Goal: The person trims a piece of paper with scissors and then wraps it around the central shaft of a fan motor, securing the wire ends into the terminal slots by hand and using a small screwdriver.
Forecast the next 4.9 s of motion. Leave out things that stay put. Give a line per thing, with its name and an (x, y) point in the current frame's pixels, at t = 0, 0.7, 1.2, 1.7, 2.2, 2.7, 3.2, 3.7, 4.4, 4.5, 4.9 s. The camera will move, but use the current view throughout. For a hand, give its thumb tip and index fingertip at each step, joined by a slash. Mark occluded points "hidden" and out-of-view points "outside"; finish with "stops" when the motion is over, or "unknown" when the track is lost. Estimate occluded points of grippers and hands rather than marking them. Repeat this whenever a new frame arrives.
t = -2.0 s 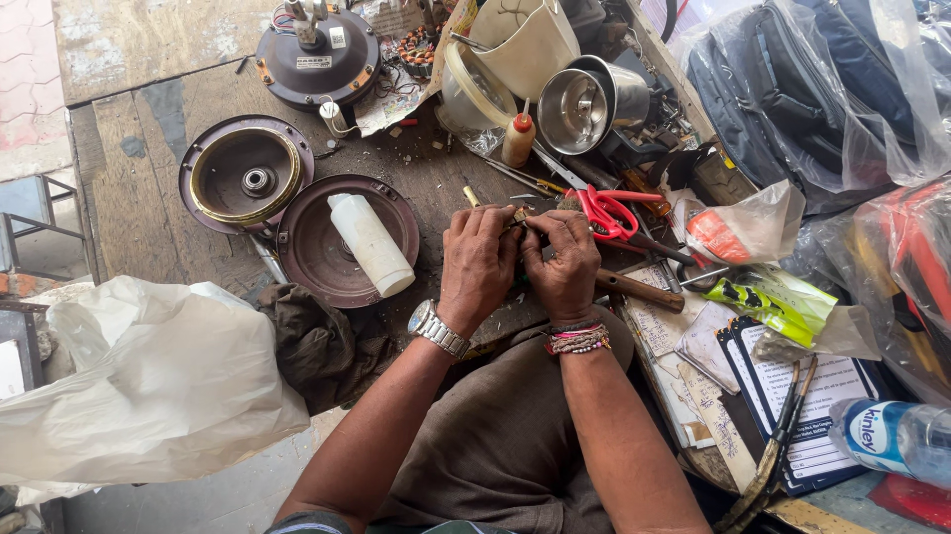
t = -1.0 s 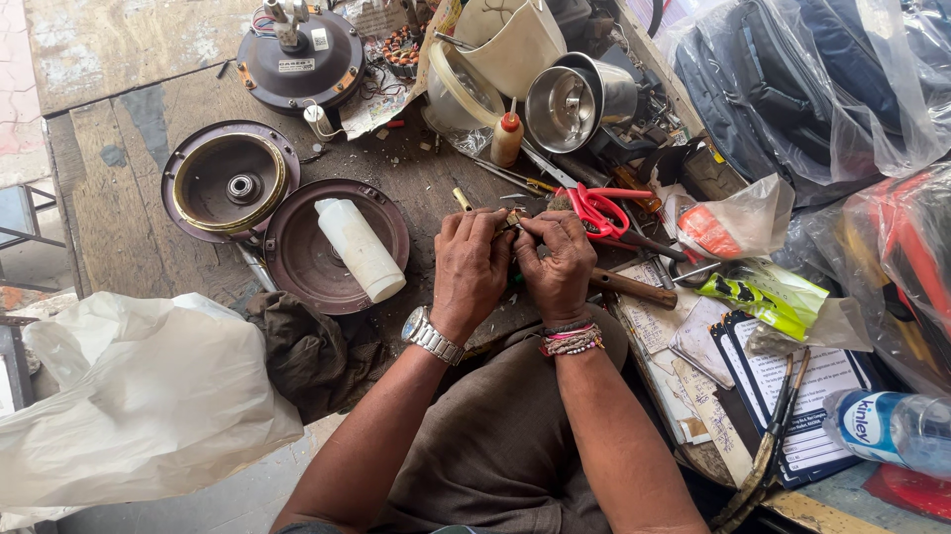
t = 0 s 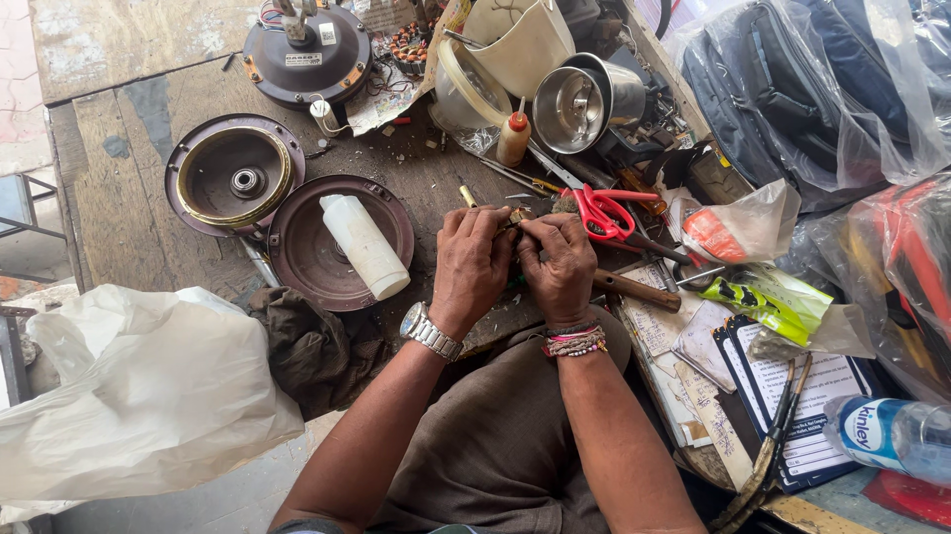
fan motor stator with copper windings and shaft: (513, 225) (512, 229) (511, 224) (511, 229) (505, 234) (500, 238) (476, 241) (430, 248) stops
small piece of white paper: (519, 223) (520, 222) (518, 229) (516, 232) (511, 238) (507, 240) (518, 230) (497, 248) (473, 257) (471, 256) (468, 246)
left hand: (511, 235)/(507, 212) (513, 236)/(510, 214) (508, 235)/(503, 213) (507, 239)/(502, 216) (500, 246)/(496, 224) (497, 248)/(494, 229) (467, 205)/(464, 189) (491, 249)/(492, 245) (470, 255)/(468, 258) (470, 256)/(468, 255) (463, 247)/(467, 242)
right hand: (523, 232)/(525, 220) (524, 233)/(527, 220) (523, 234)/(529, 222) (517, 243)/(521, 230) (510, 249)/(513, 239) (508, 252)/(510, 242) (527, 235)/(527, 227) (508, 253)/(506, 247) (594, 220)/(598, 204) (595, 222)/(601, 201) (584, 250)/(593, 236)

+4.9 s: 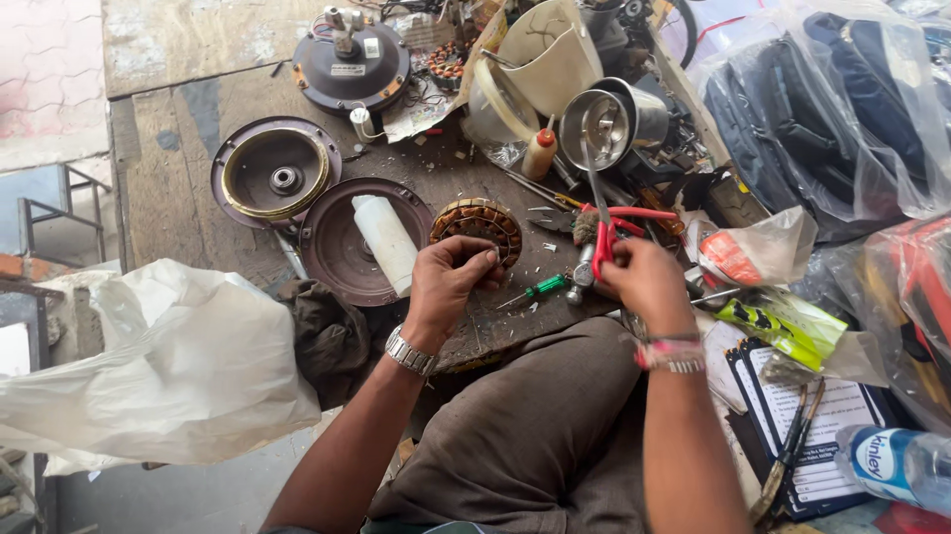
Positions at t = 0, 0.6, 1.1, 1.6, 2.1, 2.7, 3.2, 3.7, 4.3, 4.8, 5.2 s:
red-handled scissors: (602, 217) (525, 272) (512, 280) (509, 278) (517, 277) (521, 274) (580, 254) (621, 217) (610, 197) stops
small piece of white paper: (496, 252) (512, 224) (507, 224) (502, 226) (514, 235) (516, 222) (509, 226) (511, 258) (520, 270) (526, 276) (529, 275)
left hand: (491, 252)/(495, 248) (506, 224)/(510, 218) (502, 223)/(505, 215) (498, 224)/(501, 218) (512, 234)/(514, 230) (509, 224)/(513, 218) (501, 226)/(503, 220) (503, 255)/(505, 255) (512, 272)/(515, 270) (517, 267)/(522, 277) (521, 270)/(525, 272)
right hand: (606, 265)/(616, 252) (510, 332)/(505, 298) (497, 340)/(497, 299) (501, 339)/(496, 303) (504, 335)/(498, 302) (509, 330)/(503, 298) (559, 314)/(569, 305) (658, 248)/(654, 232) (527, 281)/(526, 269) (532, 283)/(533, 279) (534, 280)/(533, 277)

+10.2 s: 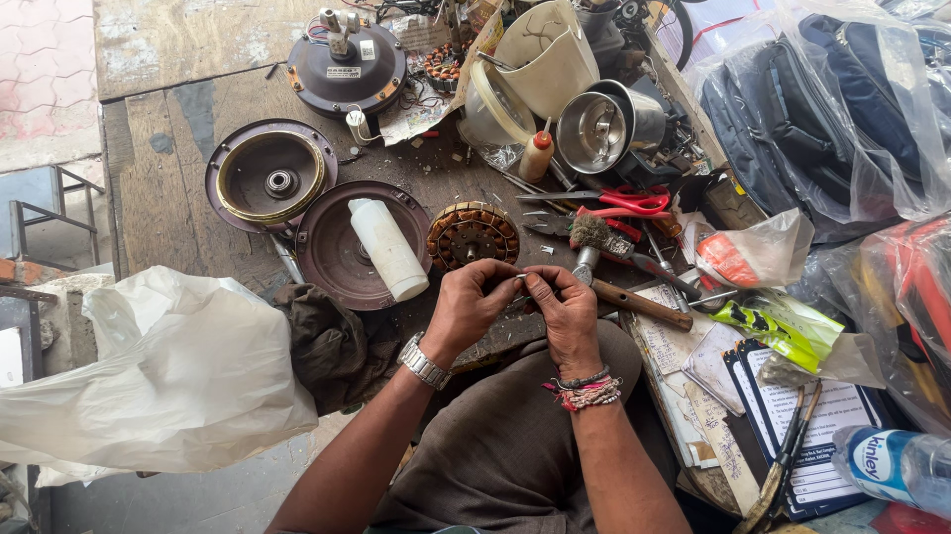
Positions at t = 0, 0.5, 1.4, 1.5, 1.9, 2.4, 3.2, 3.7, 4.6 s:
fan motor stator with copper windings and shaft: (474, 237) (474, 237) (491, 237) (493, 238) (499, 248) stops
small piece of white paper: (522, 276) (521, 275) (539, 267) (538, 267) (542, 223) (528, 214) (520, 216) (519, 215) hidden
left hand: (518, 283)/(518, 274) (498, 261)/(495, 252) (491, 227)/(473, 197) (490, 227)/(476, 199) (497, 228)/(492, 195) (503, 228)/(492, 197) (503, 231)/(501, 205) (501, 231)/(508, 215) (500, 233)/(507, 217)
right hand: (531, 280)/(526, 272) (530, 278)/(527, 271) (546, 272)/(545, 262) (546, 272)/(545, 261) (549, 229)/(552, 219) (534, 216)/(538, 208) (526, 219)/(528, 210) (523, 217)/(527, 212) (521, 231)/(518, 212)

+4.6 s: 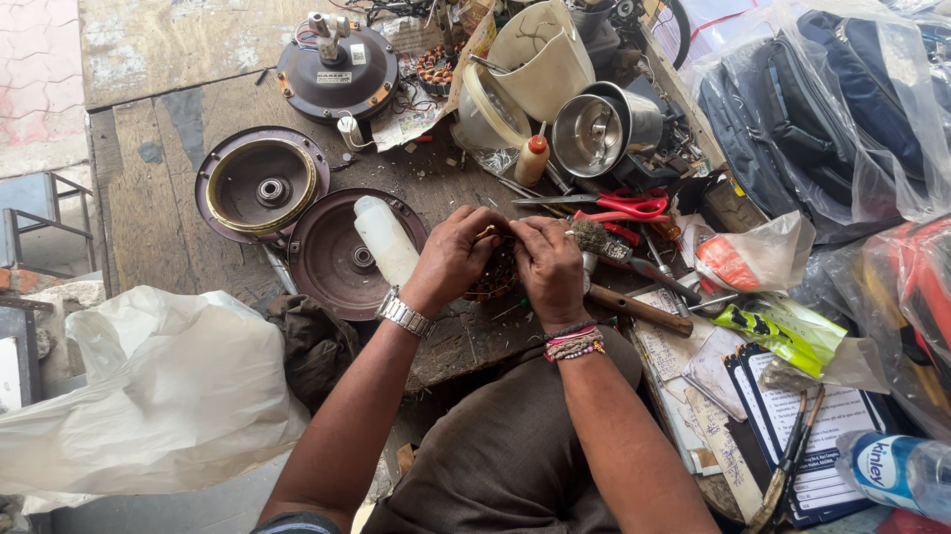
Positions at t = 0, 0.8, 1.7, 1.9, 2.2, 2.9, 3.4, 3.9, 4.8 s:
small piece of white paper: hidden (512, 227) (506, 262) (509, 269) (505, 271) (503, 271) hidden hidden hidden
left hand: (497, 241)/(503, 225) (495, 242)/(500, 226) (497, 277)/(495, 237) (502, 281)/(499, 237) (499, 282)/(494, 240) (501, 278)/(495, 250) (495, 280)/(492, 252) (496, 283)/(491, 255) (496, 289)/(495, 255)
right hand: (518, 238)/(514, 219) (520, 232)/(521, 222) (515, 270)/(516, 243) (515, 276)/(519, 248) (509, 281)/(518, 250) (508, 279)/(512, 255) stops

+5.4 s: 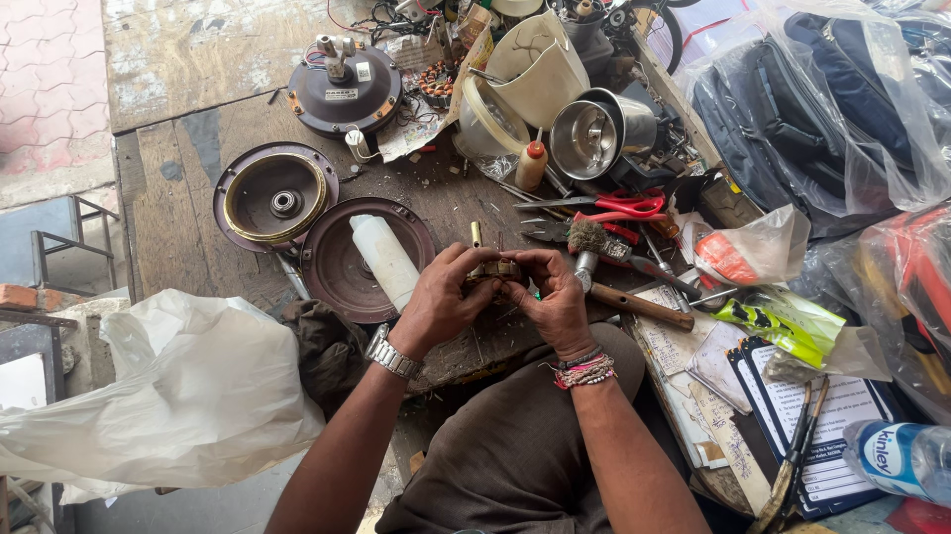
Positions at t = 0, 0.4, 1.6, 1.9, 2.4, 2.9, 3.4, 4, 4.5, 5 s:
fan motor stator with copper windings and shaft: (492, 271) (492, 273) (488, 274) (484, 271) (501, 236) (488, 254) (486, 259) (487, 255) (485, 265) (493, 263)
left hand: (496, 287)/(496, 255) (496, 286)/(486, 246) (488, 290)/(476, 242) (477, 291)/(475, 245) (491, 245)/(499, 210) (494, 294)/(499, 248) (488, 295)/(470, 271) (499, 281)/(492, 276) (465, 253)/(453, 239) (495, 247)/(486, 237)
right hand: (504, 288)/(516, 257) (501, 288)/(514, 250) (503, 289)/(504, 258) (512, 281)/(519, 241) (541, 259)/(546, 247) (544, 253)/(548, 245) (501, 278)/(513, 270) (507, 284)/(510, 274) (545, 255)/(546, 246) (548, 253)/(551, 244)

